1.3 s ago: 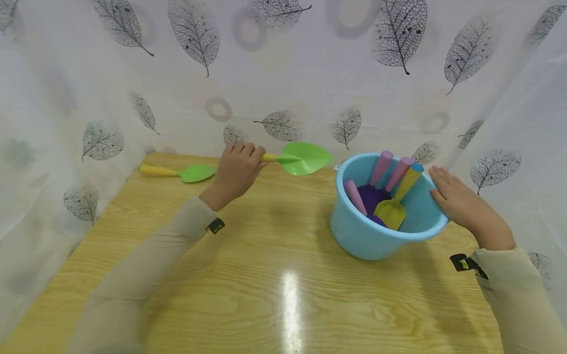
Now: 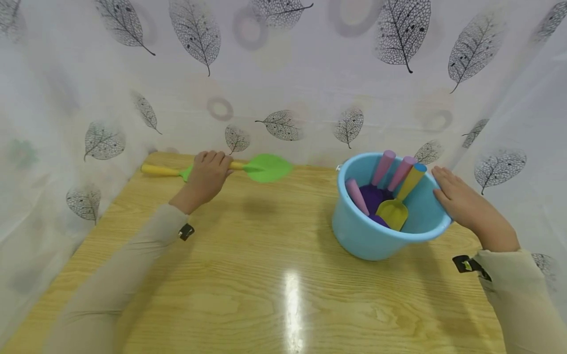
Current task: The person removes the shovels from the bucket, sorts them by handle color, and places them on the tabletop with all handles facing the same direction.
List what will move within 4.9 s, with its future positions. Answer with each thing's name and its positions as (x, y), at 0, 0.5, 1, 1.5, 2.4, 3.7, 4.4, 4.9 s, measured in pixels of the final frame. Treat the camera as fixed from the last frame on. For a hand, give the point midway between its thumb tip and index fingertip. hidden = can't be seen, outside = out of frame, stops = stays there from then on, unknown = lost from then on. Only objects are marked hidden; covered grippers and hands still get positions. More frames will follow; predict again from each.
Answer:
green shovel with yellow handle: (246, 166) (224, 167) (203, 171) (183, 178) (171, 185) (167, 188) (165, 190) (169, 193)
left hand: (230, 165) (209, 167) (189, 171) (172, 180) (160, 185) (155, 190) stops

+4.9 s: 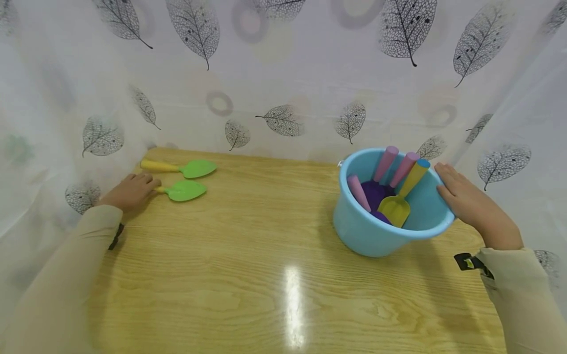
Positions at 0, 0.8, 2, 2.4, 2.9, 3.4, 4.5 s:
left hand: (156, 190) (158, 191) (172, 163) (192, 157) (228, 156) (257, 158) (317, 168)

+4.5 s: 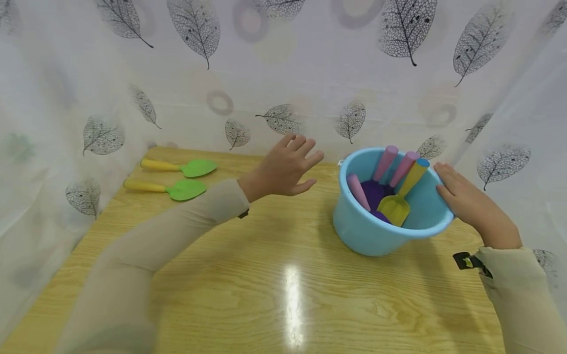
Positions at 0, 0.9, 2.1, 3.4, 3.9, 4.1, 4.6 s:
left hand: (317, 167) (350, 170) (409, 179) (416, 187) (411, 184) stops

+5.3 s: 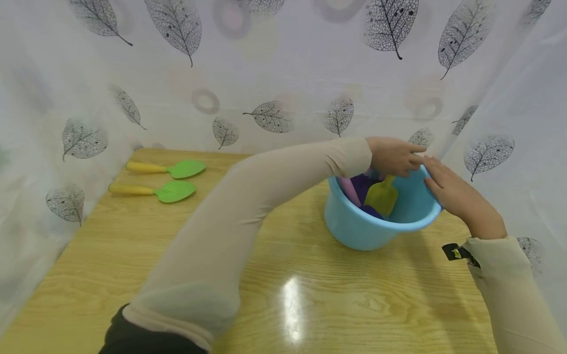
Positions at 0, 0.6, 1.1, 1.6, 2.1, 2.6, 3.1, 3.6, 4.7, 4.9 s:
yellow square shovel: (389, 180) (387, 175) (381, 172) (380, 170) (375, 169) (375, 165) (363, 165) (340, 164) (274, 162) (267, 163)
left hand: (400, 171) (394, 164) (384, 157) (378, 155) (371, 155) (369, 156) (351, 158) (324, 158) (257, 160) (250, 161)

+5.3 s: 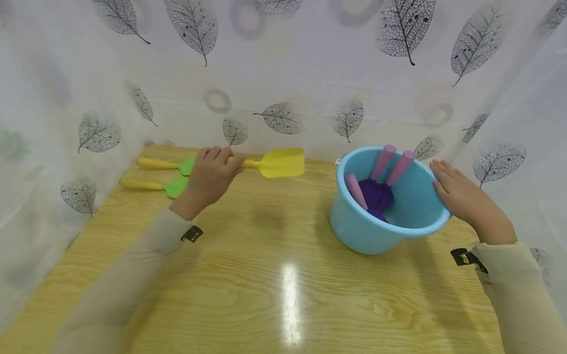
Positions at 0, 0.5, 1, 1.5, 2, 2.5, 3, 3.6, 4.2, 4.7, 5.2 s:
yellow square shovel: (254, 164) (227, 168) (207, 181) (190, 192) (171, 198) (159, 202) (152, 206) (149, 206) (151, 208) (152, 208) (136, 207)
left hand: (242, 162) (214, 169) (193, 181) (172, 195) (158, 198) (146, 203) (141, 207) (138, 208) (139, 211) (139, 211) (147, 202)

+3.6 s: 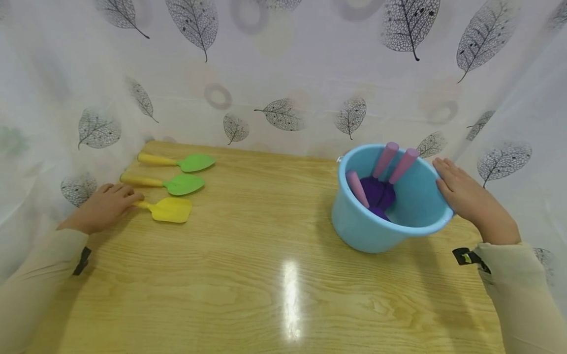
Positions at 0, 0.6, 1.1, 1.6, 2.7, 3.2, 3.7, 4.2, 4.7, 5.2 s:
yellow square shovel: (146, 206) (149, 207) (150, 208) (133, 206) stops
left hand: (138, 205) (140, 208) (139, 208) (147, 199) (205, 178) (225, 176) (248, 171) (284, 163) (332, 160) (363, 171)

